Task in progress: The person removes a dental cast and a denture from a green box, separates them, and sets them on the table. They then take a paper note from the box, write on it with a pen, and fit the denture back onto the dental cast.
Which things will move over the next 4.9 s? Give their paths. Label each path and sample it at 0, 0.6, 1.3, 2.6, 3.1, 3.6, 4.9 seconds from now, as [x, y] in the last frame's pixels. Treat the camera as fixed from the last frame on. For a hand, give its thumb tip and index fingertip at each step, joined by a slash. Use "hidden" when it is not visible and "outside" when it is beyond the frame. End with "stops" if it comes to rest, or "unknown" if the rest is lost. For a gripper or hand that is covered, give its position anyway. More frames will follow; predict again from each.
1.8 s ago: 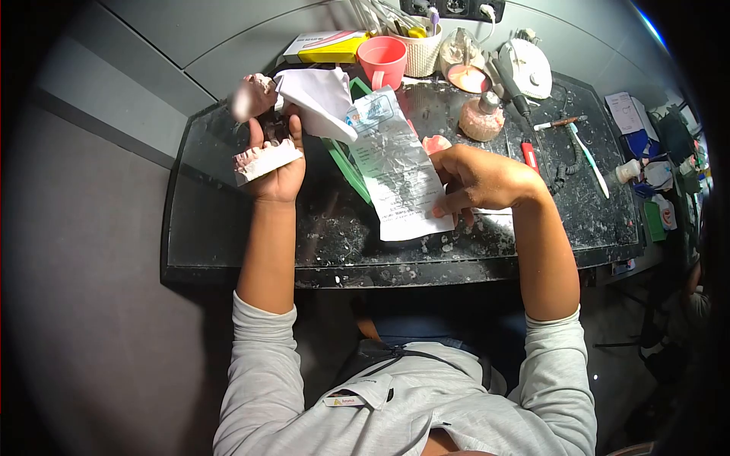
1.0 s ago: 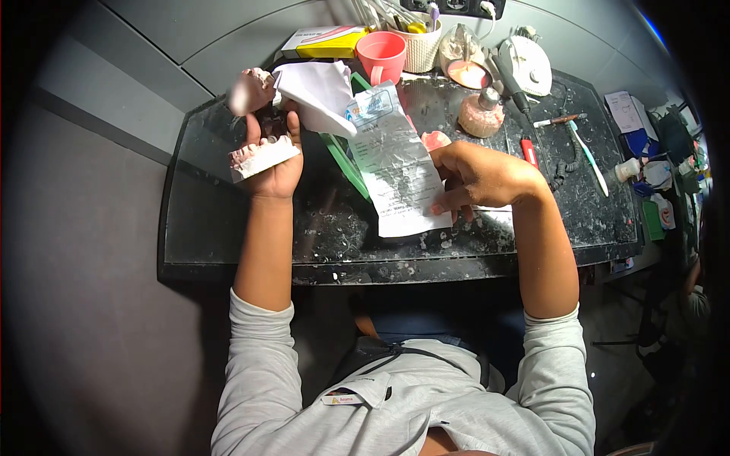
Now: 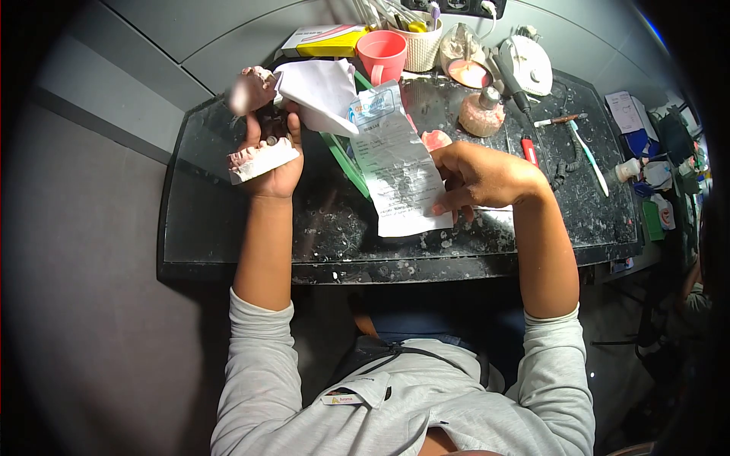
dental cast on hinged articulator: [261, 130] [263, 130] [266, 131] [292, 125] stops
white paper notes: [381, 146] [389, 159] [392, 163] [602, 232] [595, 215] stops
black pen: hidden hidden hidden [432, 193] [432, 193] [458, 214] [610, 312]
left hand: [239, 115]/[255, 89] [243, 113]/[261, 86] [241, 114]/[263, 86] [278, 125]/[269, 124] [281, 123]/[268, 133] [261, 117]/[250, 125] [603, 272]/[626, 227]
right hand: [435, 213]/[439, 194] [448, 226]/[444, 204] [451, 231]/[444, 209] [605, 264]/[603, 257] [552, 221]/[562, 201] [474, 237]/[476, 227] [608, 326]/[612, 321]

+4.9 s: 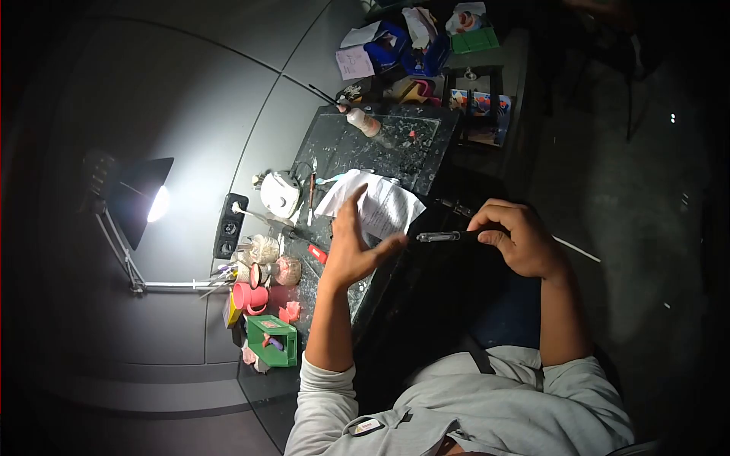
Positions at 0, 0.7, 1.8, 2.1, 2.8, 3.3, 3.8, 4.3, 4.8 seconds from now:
white paper notes: [380, 203] [368, 227] [373, 226] [365, 226] [363, 231] stops
black pen: [454, 236] [464, 215] [357, 235] [328, 197] [365, 194] stops
left hand: [399, 237]/[366, 187] [356, 242]/[345, 223] [381, 242]/[345, 216] [381, 243]/[342, 217] [377, 238]/[341, 213] unknown
right hand: [479, 238]/[476, 230] [483, 232]/[480, 222] [342, 238]/[345, 225] [312, 211]/[311, 202] [346, 210]/[352, 207] [351, 212]/[358, 212] stops

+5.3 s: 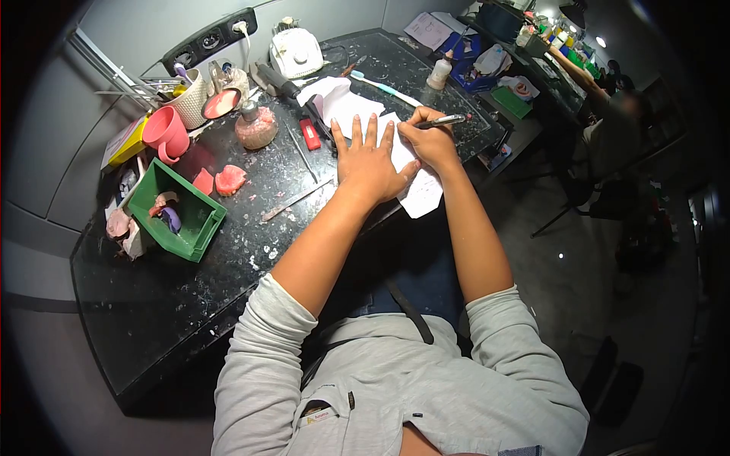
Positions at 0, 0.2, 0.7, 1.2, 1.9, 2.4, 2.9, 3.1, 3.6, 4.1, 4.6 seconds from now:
right hand: [399, 123]/[409, 128] [398, 123]/[409, 128] [398, 123]/[408, 128] [397, 123]/[408, 128] [397, 122]/[408, 127] [397, 124]/[405, 129] [398, 127]/[406, 131] [400, 126]/[408, 131] [400, 126]/[410, 131] [402, 124]/[415, 130] [414, 111]/[422, 116]

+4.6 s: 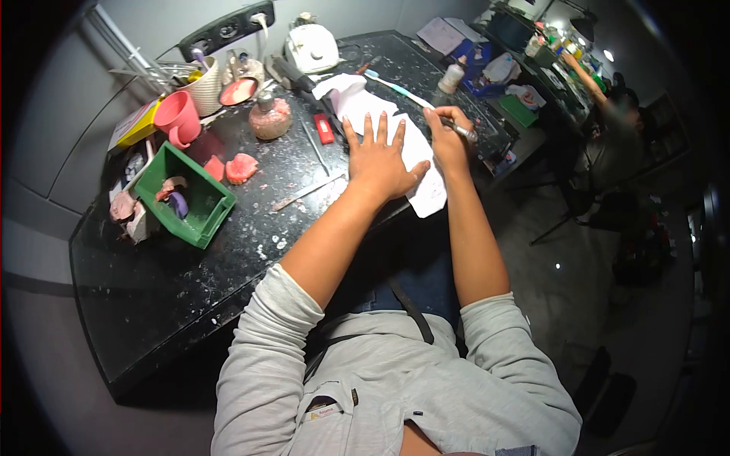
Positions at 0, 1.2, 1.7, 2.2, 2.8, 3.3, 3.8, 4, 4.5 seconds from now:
white paper notes: [408, 146] [423, 126] stops
black pen: [456, 128] [485, 177] [487, 192] [483, 198] [481, 203] stops
left hand: [426, 161]/[399, 114] [397, 89]/[412, 96] [392, 81]/[411, 100] [395, 82]/[411, 93] [394, 82]/[412, 90] [396, 83]/[414, 94] stops
right hand: [427, 113]/[434, 118] [446, 144]/[454, 134] [444, 151]/[453, 143] [444, 149]/[454, 141] [446, 146]/[456, 139] [449, 148]/[459, 143] stops

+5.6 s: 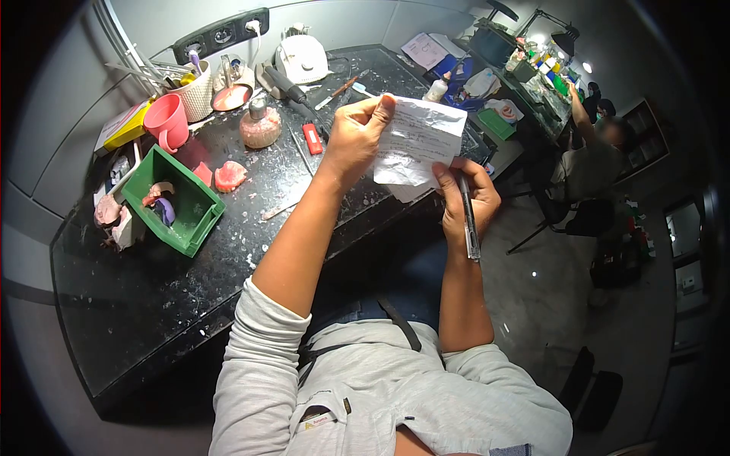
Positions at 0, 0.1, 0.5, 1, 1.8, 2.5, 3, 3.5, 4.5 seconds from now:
black pen: [469, 217] [469, 217] [469, 214] [470, 215] [468, 216] [468, 217] [468, 217] [468, 217] [504, 215]
right hand: [438, 164]/[448, 159] [437, 164]/[447, 159] [437, 164]/[446, 158] [438, 163]/[447, 157] [438, 164]/[446, 158] [436, 165]/[446, 160] [437, 165]/[446, 159] [436, 165]/[446, 159] [471, 164]/[476, 161]

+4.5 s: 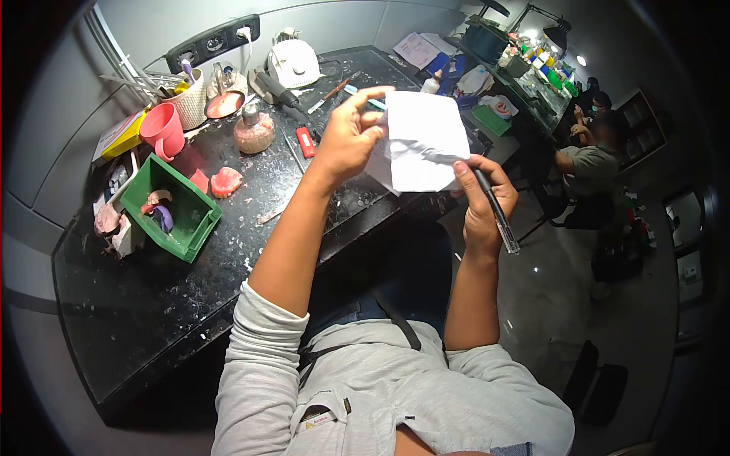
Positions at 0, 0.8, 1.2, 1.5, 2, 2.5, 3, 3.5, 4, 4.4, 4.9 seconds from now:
white paper notes: [423, 142] [388, 147] [388, 146] [386, 146] [385, 147] [385, 157] [395, 164] [392, 163] [397, 172] stops
black pen: [497, 211] [464, 219] [462, 219] [460, 219] [460, 220] [457, 217] [459, 214] [458, 215] [458, 206] [494, 157] [426, 134]
left hand: [383, 126]/[393, 88] [348, 96]/[356, 76] [347, 92]/[355, 73] [345, 92]/[354, 73] [342, 92]/[352, 74] [343, 106]/[360, 94] [379, 120]/[366, 106] [366, 117]/[362, 103] [381, 152]/[361, 133] [383, 169]/[378, 140] [382, 170]/[378, 140]
right hand: [462, 161]/[467, 157] [414, 198]/[416, 194] [414, 198]/[415, 194] [414, 197]/[414, 194] [412, 197]/[414, 194] [412, 197]/[413, 193] [416, 194]/[419, 193] [416, 197]/[419, 194] [426, 190]/[430, 189] [462, 123]/[470, 117] [433, 135]/[443, 107]

